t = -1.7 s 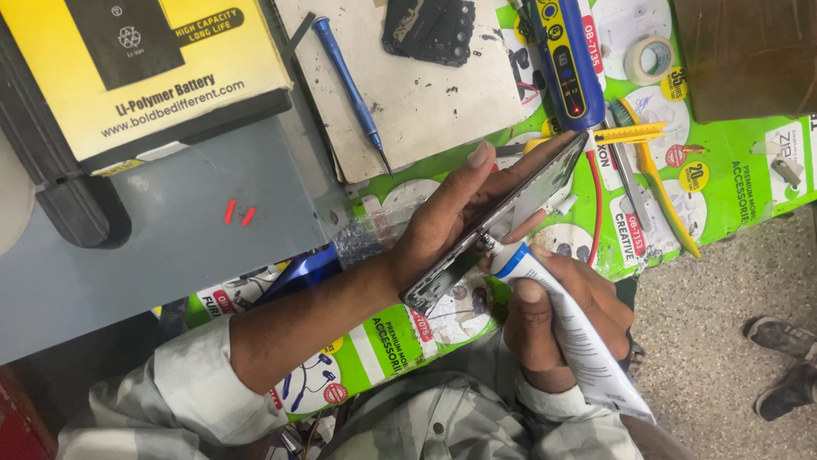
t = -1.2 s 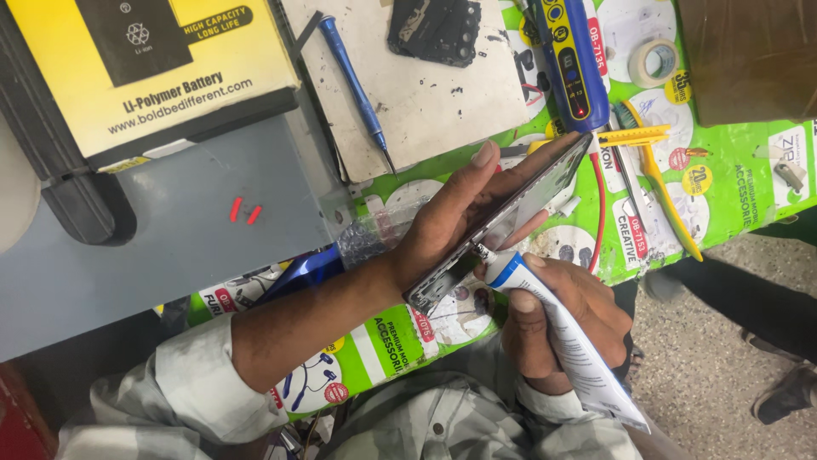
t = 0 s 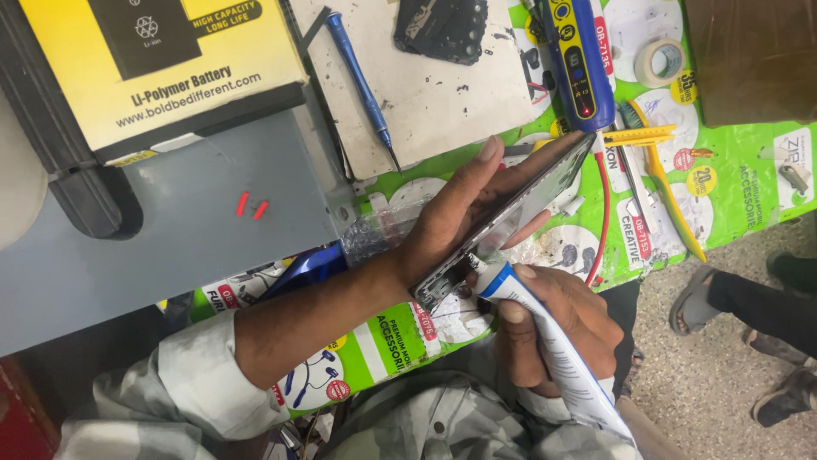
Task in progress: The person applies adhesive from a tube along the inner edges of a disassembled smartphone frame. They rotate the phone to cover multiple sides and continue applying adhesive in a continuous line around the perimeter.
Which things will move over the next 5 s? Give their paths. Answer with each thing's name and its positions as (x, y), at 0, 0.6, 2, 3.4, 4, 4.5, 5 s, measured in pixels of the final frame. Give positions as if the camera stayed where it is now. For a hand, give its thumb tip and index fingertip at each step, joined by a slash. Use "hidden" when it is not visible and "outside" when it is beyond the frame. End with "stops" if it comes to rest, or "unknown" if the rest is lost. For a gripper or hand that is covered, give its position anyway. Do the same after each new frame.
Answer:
disassembled smartphone frame: (506, 221) (505, 222) (503, 223) (491, 206) stops
white adhesive tube with blue band: (558, 348) (556, 348) (625, 311) (548, 327) (538, 326) (532, 328) (533, 335)
left hand: (496, 143)/(573, 153) (491, 144)/(573, 148) (461, 128)/(573, 168) (470, 118)/(560, 133) (476, 132)/(556, 131) (482, 131)/(564, 134) (480, 129)/(566, 135)
right hand: (513, 290)/(521, 262) (513, 292)/(521, 267) (602, 293)/(593, 239) (501, 283)/(502, 246) (492, 276)/(489, 240) (498, 275)/(490, 238) (498, 286)/(502, 254)

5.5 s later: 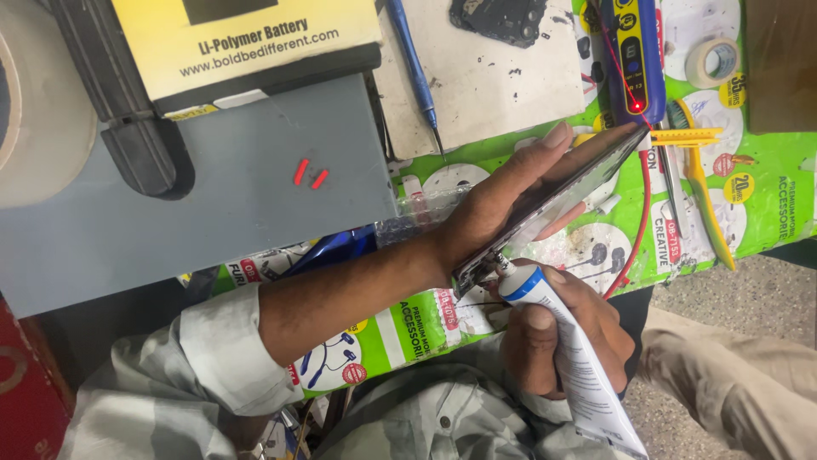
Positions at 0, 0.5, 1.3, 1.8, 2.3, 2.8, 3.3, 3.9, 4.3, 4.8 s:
disassembled smartphone frame: (550, 211) (552, 211) (556, 214) (558, 214) (559, 215) (557, 214) (557, 213) (553, 226) (558, 240) (527, 301)
white adhesive tube with blue band: (576, 354) (580, 357) (576, 362) (569, 372) (572, 372) (565, 381) (566, 382) (669, 331) (660, 325) (682, 343)
left hand: (560, 130)/(638, 147) (555, 132)/(630, 148) (558, 129)/(639, 144) (559, 128)/(637, 145) (553, 127)/(634, 150) (541, 125)/(631, 150) (538, 125)/(628, 157) (519, 119)/(614, 172) (514, 119)/(612, 196) (476, 175)/(593, 226)
right hand: (545, 303)/(550, 265) (548, 300)/(550, 265) (539, 310)/(544, 272) (531, 319)/(544, 284) (531, 318)/(540, 281) (520, 328)/(527, 292) (525, 337)/(532, 299) (669, 323)/(696, 256) (630, 303)/(660, 238) (670, 337)/(652, 237)

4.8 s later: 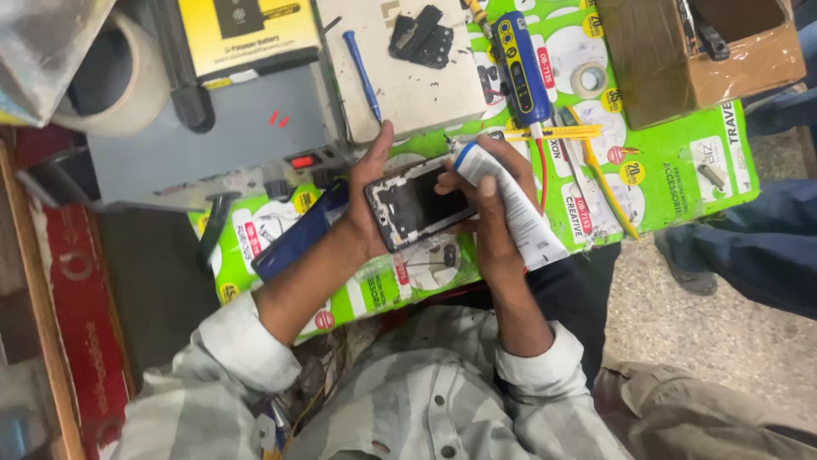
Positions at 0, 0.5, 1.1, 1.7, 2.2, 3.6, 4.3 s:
disassembled smartphone frame: (428, 202) (426, 192) (430, 184) (426, 185) stops
white adhesive tube with blue band: (511, 202) (489, 194) (483, 169) stops
left hand: (386, 116)/(456, 142) (401, 102)/(443, 162) (395, 98)/(442, 141) (394, 97)/(450, 153) (395, 100)/(450, 155) (394, 99)/(455, 152) (396, 98)/(451, 165)
right hand: (491, 184)/(490, 144) (449, 171)/(447, 152) (434, 151)/(447, 138) (428, 153)/(432, 143) (427, 152)/(427, 141) (431, 158)/(437, 147) (430, 159)/(432, 149)

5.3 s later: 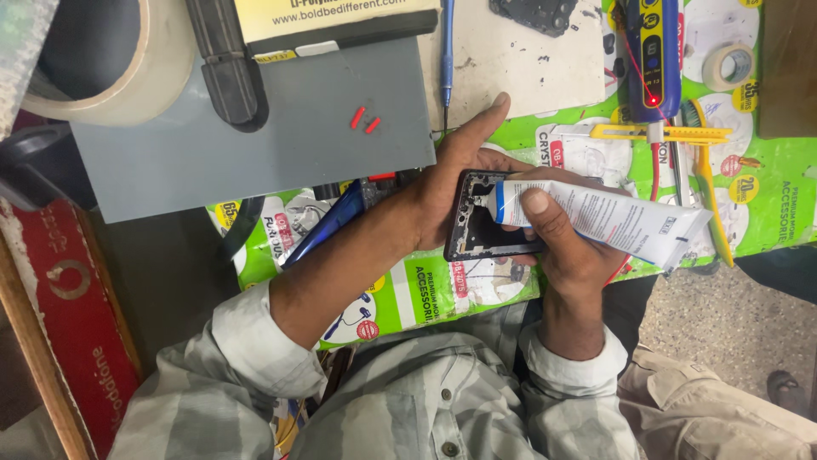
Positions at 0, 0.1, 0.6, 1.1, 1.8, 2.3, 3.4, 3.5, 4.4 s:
disassembled smartphone frame: (518, 220) (519, 220) (519, 218) (520, 219) (520, 220) (520, 224) (573, 251) (574, 239) (576, 227)
white adhesive tube with blue band: (599, 216) (600, 217) (602, 216) (603, 217) (605, 223) (605, 225) (772, 178) (769, 164) (750, 303)
left hand: (493, 102)/(550, 184) (495, 102)/(551, 184) (492, 101)/(555, 185) (498, 96)/(555, 183) (498, 104)/(555, 184) (497, 103)/(563, 188) (493, 95)/(603, 219) (493, 96)/(599, 209) (495, 134)/(614, 104)
right hand: (536, 197)/(539, 175) (537, 197)/(539, 175) (537, 198)/(539, 174) (539, 196)/(541, 174) (540, 203)/(542, 183) (539, 203)/(540, 185) (802, 214)/(742, 177) (796, 206)/(732, 167) (785, 318)/(795, 261)

